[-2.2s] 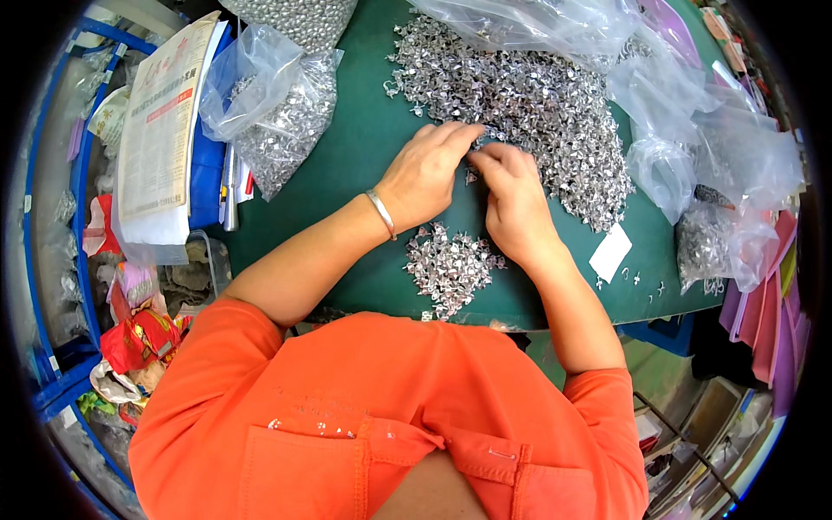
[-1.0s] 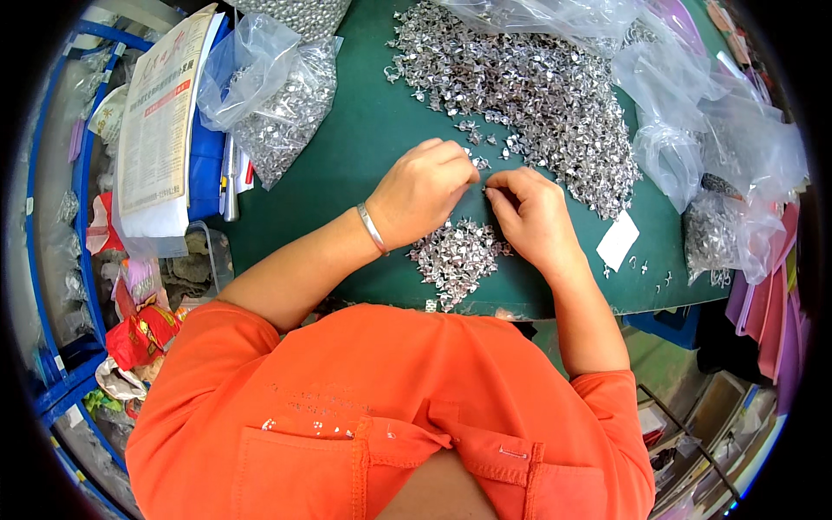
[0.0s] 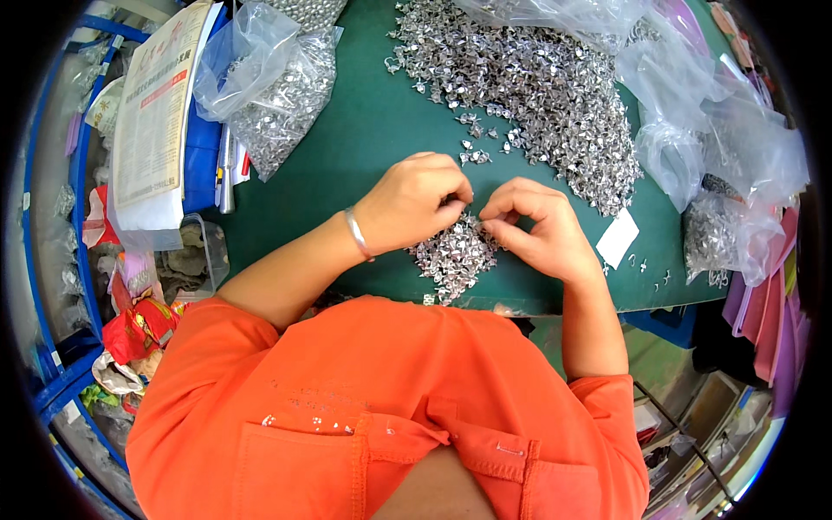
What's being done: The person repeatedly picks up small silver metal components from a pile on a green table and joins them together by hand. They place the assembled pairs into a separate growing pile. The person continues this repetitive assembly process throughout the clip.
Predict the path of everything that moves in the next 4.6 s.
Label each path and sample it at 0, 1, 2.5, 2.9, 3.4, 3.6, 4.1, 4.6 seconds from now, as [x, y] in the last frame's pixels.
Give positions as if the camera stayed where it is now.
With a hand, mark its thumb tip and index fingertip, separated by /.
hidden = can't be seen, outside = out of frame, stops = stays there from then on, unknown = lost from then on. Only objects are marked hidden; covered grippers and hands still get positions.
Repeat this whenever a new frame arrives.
left hand: [458, 201]/[460, 198] [456, 185]/[453, 172] [447, 162]/[453, 163] [462, 157]/[464, 144] [464, 159]/[465, 146] [457, 167]/[458, 153] [444, 170]/[443, 156] [459, 180]/[461, 165]
right hand: [496, 214]/[494, 206] [491, 169]/[490, 162] [489, 173]/[489, 167] [508, 162]/[491, 143] [487, 169]/[488, 156] [486, 174]/[486, 161] [487, 227]/[485, 215] [494, 168]/[495, 160]

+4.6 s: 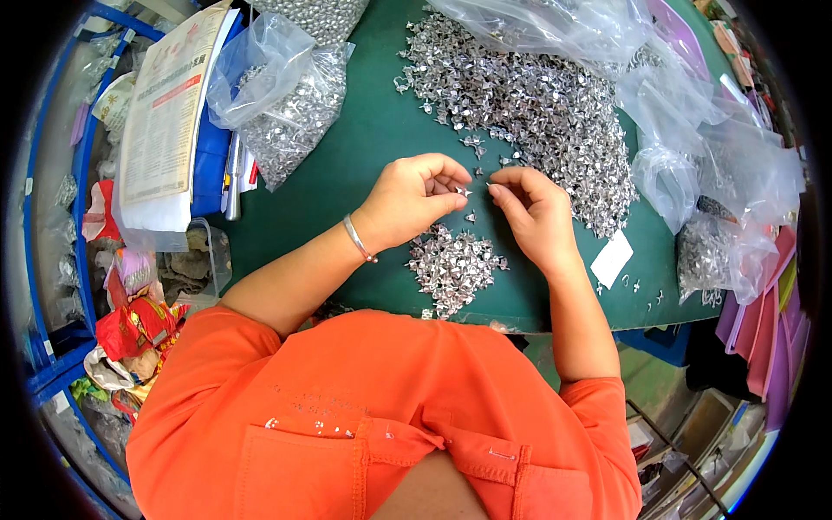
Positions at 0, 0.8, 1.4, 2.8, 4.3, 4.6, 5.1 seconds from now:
small silver metal component: [462, 191] [473, 207] hidden hidden hidden hidden hidden
small silver metal component: [490, 186] [484, 212] hidden hidden hidden hidden hidden
left hand: [460, 200]/[462, 185] [472, 214]/[473, 203] [443, 200]/[443, 194] [462, 184]/[468, 177] [457, 188]/[463, 180] [464, 201]/[471, 184] [448, 194]/[447, 188]
right hand: [493, 189]/[495, 181] [494, 211]/[493, 205] [493, 188]/[493, 179] [508, 177]/[500, 162] [524, 195]/[517, 182] [501, 208]/[493, 197] [516, 198]/[519, 187]

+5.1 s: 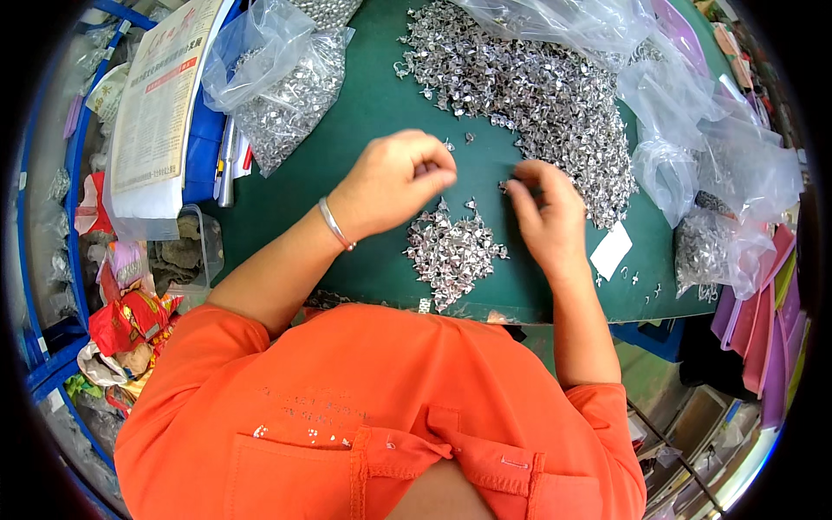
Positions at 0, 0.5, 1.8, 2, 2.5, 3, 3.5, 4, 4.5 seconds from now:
small silver metal component: [449, 146] [448, 147] [441, 164] [444, 166] hidden hidden hidden hidden hidden
small silver metal component: hidden hidden hidden hidden [460, 161] [458, 165] [437, 161] [428, 164] [449, 184]
left hand: [448, 181]/[447, 174] [449, 151]/[447, 132] [433, 169]/[436, 159] [433, 168]/[439, 157] [420, 163]/[429, 158] [452, 170]/[455, 159] [419, 144]/[423, 137] [430, 168]/[433, 156] [452, 196]/[449, 174]
right hand: [516, 186]/[519, 175] [480, 158]/[478, 150] [479, 200]/[474, 189] [463, 145]/[452, 128] [511, 175]/[491, 149] [506, 177]/[505, 169] [503, 202]/[499, 192] [495, 196]/[495, 185] [507, 203]/[499, 191]

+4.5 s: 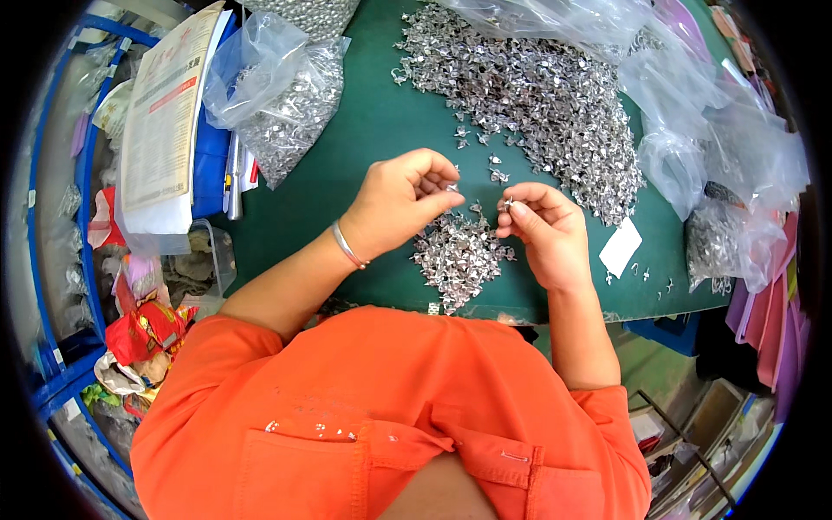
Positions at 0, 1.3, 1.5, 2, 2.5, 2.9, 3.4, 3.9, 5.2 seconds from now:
small silver metal component: hidden hidden hidden hidden [488, 175] [500, 188] [491, 190] [482, 193] hidden
small silver metal component: hidden hidden hidden hidden hidden hidden [514, 191] [517, 193] [510, 222]
left hand: [456, 200]/[452, 178] [255, 48]/[252, 43] [409, 90]/[404, 72] [465, 170]/[469, 165] [379, 84]/[378, 78] [361, 70]/[362, 54] [468, 187]/[473, 180] [469, 184]/[475, 179] [475, 220]/[479, 215]
right hand: [511, 205]/[502, 193] [516, 178]/[518, 170] [499, 182]/[504, 171] [480, 187]/[484, 167] [495, 180]/[491, 170] [509, 196]/[504, 185] [544, 195]/[542, 182] [512, 193]/[505, 182] [494, 245]/[502, 229]

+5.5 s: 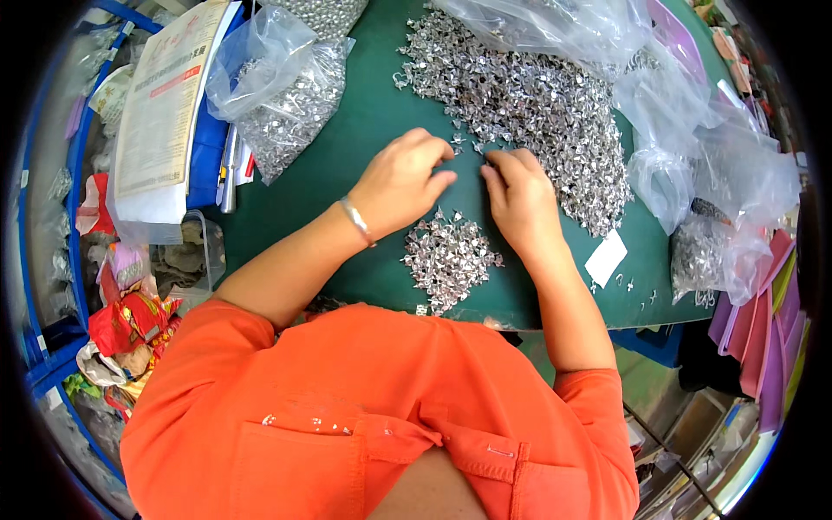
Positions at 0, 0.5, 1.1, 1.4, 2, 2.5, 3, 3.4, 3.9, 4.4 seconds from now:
left hand: [446, 169]/[446, 162] [450, 180]/[461, 174] [447, 187]/[452, 166] [445, 185]/[445, 155] [454, 201]/[457, 170] [443, 189]/[455, 181] [456, 193]/[459, 180] [269, 38]/[268, 29] [437, 160]/[439, 126] [460, 186]/[465, 173]
right hand: [490, 170]/[490, 162] [483, 198]/[482, 187] [486, 225]/[490, 221] [475, 171]/[455, 158] [474, 202]/[474, 194] [470, 182]/[471, 170] [495, 185]/[493, 170] [521, 171]/[515, 159] [483, 191]/[477, 177] [496, 167]/[485, 146]

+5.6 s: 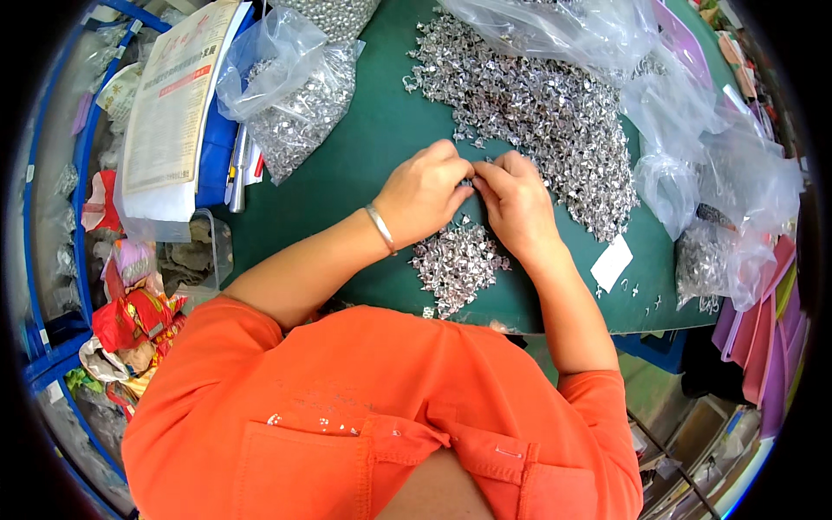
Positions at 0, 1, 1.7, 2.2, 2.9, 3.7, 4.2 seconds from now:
small silver metal component: hidden [469, 194] [467, 199] [454, 207] hidden hidden hidden
small silver metal component: hidden [488, 200] [504, 211] [496, 210] [496, 210] hidden hidden
left hand: [465, 187]/[466, 175] [462, 199]/[468, 180] [464, 202]/[476, 192] [450, 185]/[472, 184] [466, 229]/[481, 204] [362, 98]/[369, 91] [394, 103]/[400, 85]
right hand: [483, 182]/[480, 174] [496, 199]/[493, 181] [511, 206]/[505, 195] [505, 205]/[498, 195] [506, 205]/[502, 188] [521, 187]/[522, 180] [495, 187]/[499, 174]

